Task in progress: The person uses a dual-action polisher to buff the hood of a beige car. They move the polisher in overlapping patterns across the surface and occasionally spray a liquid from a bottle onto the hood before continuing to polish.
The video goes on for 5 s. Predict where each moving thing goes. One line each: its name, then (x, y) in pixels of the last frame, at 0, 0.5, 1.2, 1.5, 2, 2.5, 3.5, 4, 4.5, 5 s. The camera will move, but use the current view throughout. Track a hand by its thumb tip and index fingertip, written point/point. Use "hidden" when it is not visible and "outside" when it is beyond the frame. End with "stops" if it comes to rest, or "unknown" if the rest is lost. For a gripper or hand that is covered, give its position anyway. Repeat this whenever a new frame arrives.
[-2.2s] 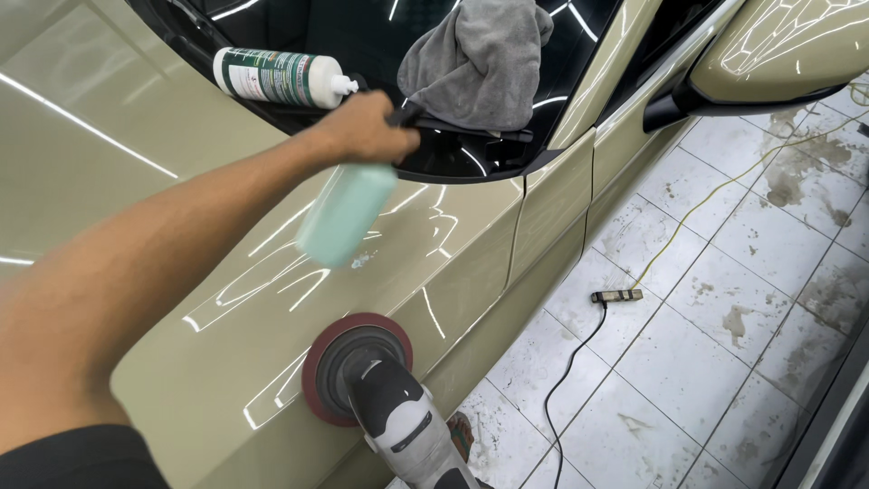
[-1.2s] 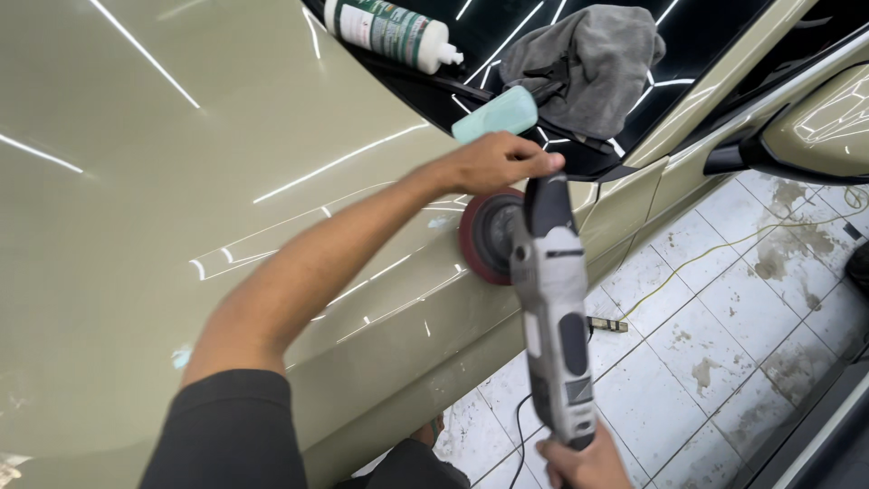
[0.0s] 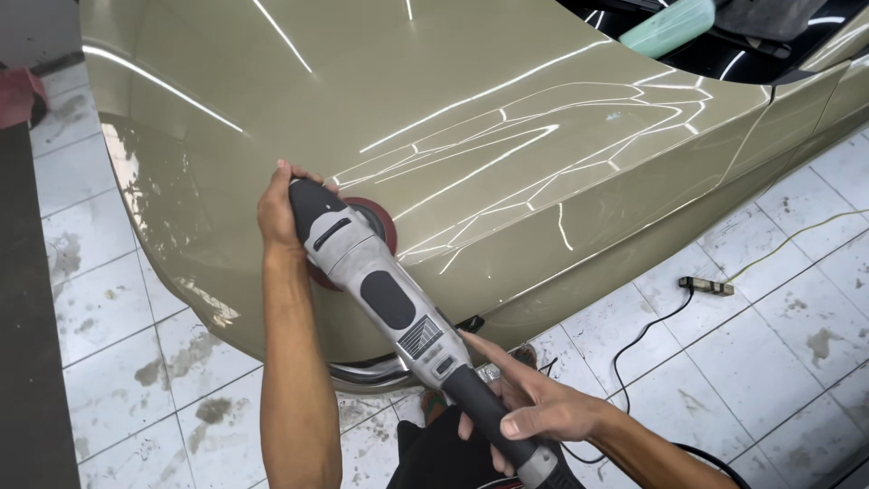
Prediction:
grey polisher with red pad: (377, 288) (560, 193) (606, 173) (453, 229) (485, 201) (679, 143) (476, 207) (723, 139) (808, 143) (687, 125)
left hand: (287, 161)/(304, 180) (499, 71)/(504, 90) (563, 41)/(568, 60) (374, 110)/(384, 126) (395, 91)/(404, 108) (640, 13)/(643, 35) (377, 109)/(388, 121) (672, 11)/(672, 31) (799, 11)/(797, 32) (646, 1)/(648, 18)
right hand: (502, 427)/(457, 333) (662, 344)/(632, 261) (687, 322)/(668, 244) (567, 382)/(540, 286) (617, 326)/(575, 247) (749, 290)/(733, 226) (627, 327)/(573, 254) (827, 280)/(780, 218) (855, 289)/(837, 237) (772, 264)/(734, 206)

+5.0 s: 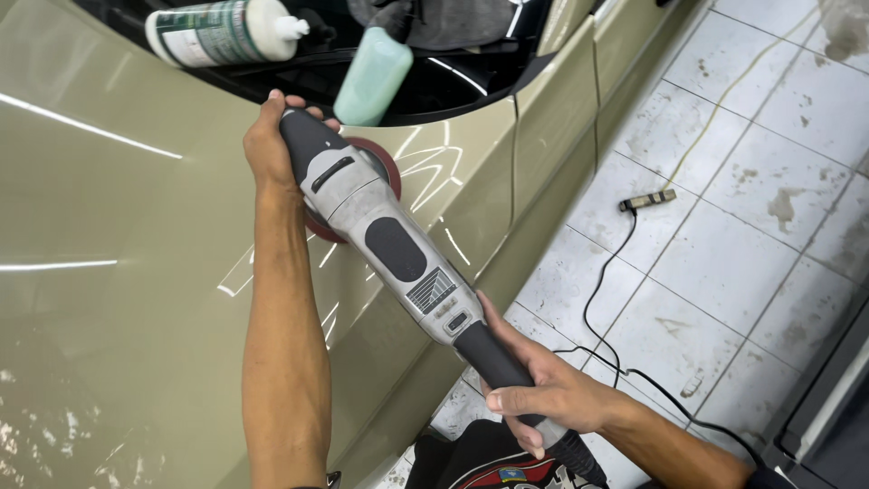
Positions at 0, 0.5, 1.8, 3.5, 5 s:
grey polisher with red pad: (380, 234) (243, 344) (352, 254) outside (415, 346)
left hand: (281, 93)/(300, 107) (102, 265)/(126, 270) (234, 127)/(256, 141) outside/(5, 472) (284, 205)/(314, 218)
right hand: (491, 405)/(478, 293) (395, 452)/(366, 345) (476, 411)/(459, 300) outside unknown

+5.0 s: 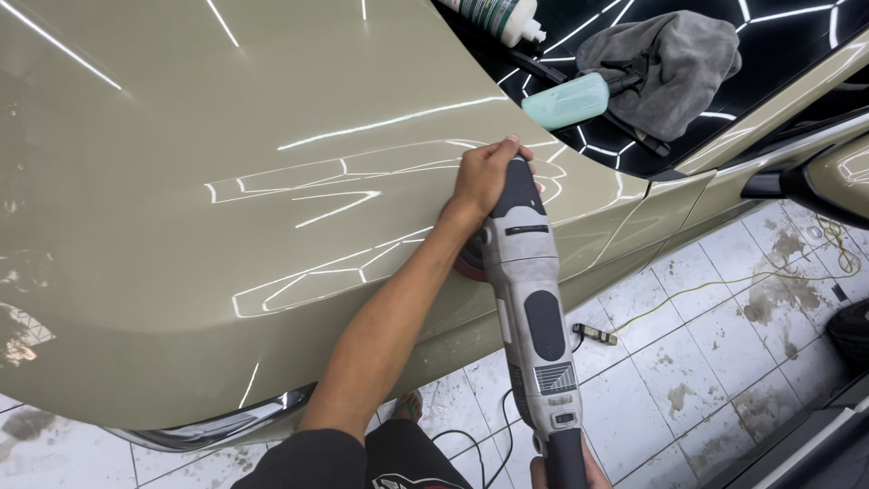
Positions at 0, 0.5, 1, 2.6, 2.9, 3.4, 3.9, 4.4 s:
grey polisher with red pad: (531, 299) (270, 363) (74, 386) (112, 353) outside outside (168, 284) (63, 312)
left hand: (519, 136)/(530, 160) (210, 178)/(230, 201) outside (18, 177)/(47, 196) outside outside (121, 113)/(143, 133) (6, 140)/(34, 160)

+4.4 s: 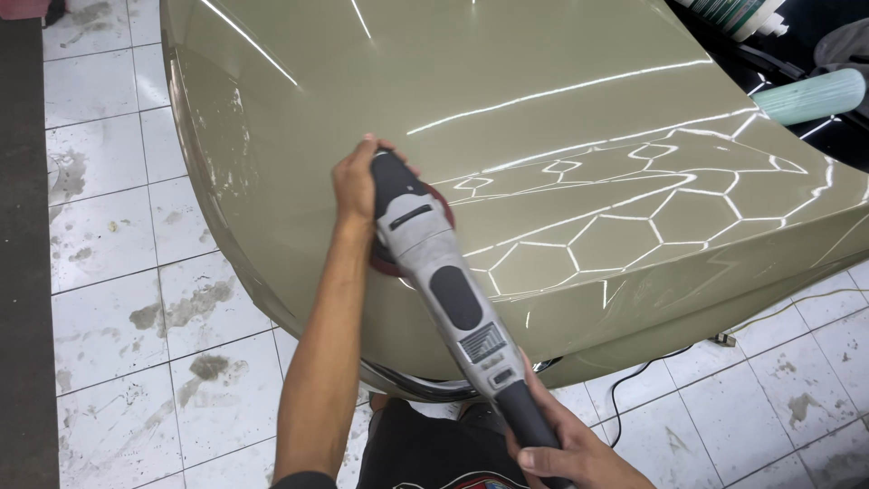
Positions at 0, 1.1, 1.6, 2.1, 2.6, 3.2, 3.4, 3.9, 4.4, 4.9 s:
grey polisher with red pad: (443, 278) (571, 252) (739, 265) (489, 280) (271, 326) (218, 383) (218, 376) (234, 346) (218, 319) (270, 361)
left hand: (376, 136)/(392, 152) (501, 109)/(515, 126) (712, 114)/(726, 133) (429, 132)/(444, 147) (182, 213)/(201, 218) (99, 286)/(126, 294) (92, 263)/(118, 273) (140, 228)/(164, 237) (143, 191)/(163, 202) (184, 229)/(205, 241)
right hand: (519, 459)/(514, 347) (667, 421)/(609, 342) (795, 452)/(749, 401) (566, 467)/(547, 367) (358, 475)/(369, 362) outside/(324, 390) outside/(336, 388) (318, 487)/(333, 374) (286, 470)/(313, 356) outside/(367, 398)

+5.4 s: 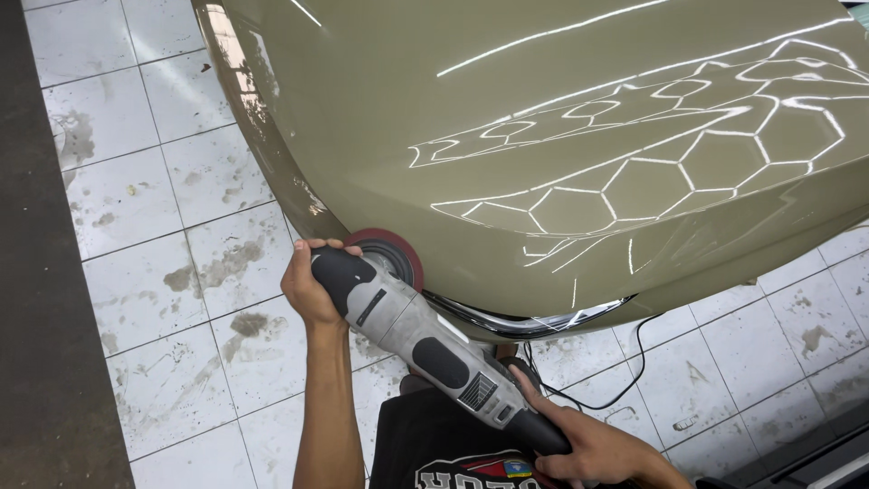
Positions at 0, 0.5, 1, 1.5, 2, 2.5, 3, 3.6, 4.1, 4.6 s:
grey polisher with red pad: (421, 346) (448, 345) (519, 353) (497, 366) (688, 352) (845, 282) (817, 286) (663, 369) (753, 332) (863, 273)
left hand: (303, 240)/(327, 249) (341, 223)/(364, 231) (456, 198)/(481, 222) (399, 241)/(419, 255) (639, 228)/(655, 246) outside outside (673, 265)/(680, 277) (822, 210)/(814, 224) outside
right hand: (539, 467)/(511, 364) (550, 472)/(532, 369) outside/(550, 425) (580, 476)/(550, 386) (703, 439)/(675, 414) (771, 377)/(759, 362) (733, 383)/(725, 366) (654, 435)/(662, 433) (699, 402)/(695, 395) (765, 344)/(755, 330)

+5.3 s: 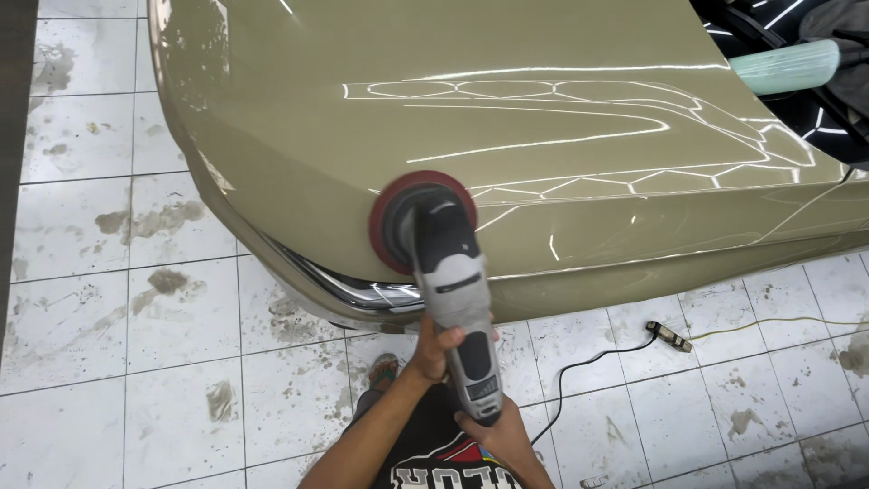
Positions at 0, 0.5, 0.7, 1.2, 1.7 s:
grey polisher with red pad: (459, 306) (376, 279) (465, 243) (766, 207) (718, 188)
left hand: (466, 334)/(486, 313) (357, 273)/(409, 273) (441, 229)/(489, 244) (757, 187)/(768, 223) (704, 169)/(712, 200)
right hand: (459, 415)/(467, 414) (486, 427)/(436, 384) (571, 404)/(522, 372) (812, 372)/(771, 366) (773, 352)/(743, 356)

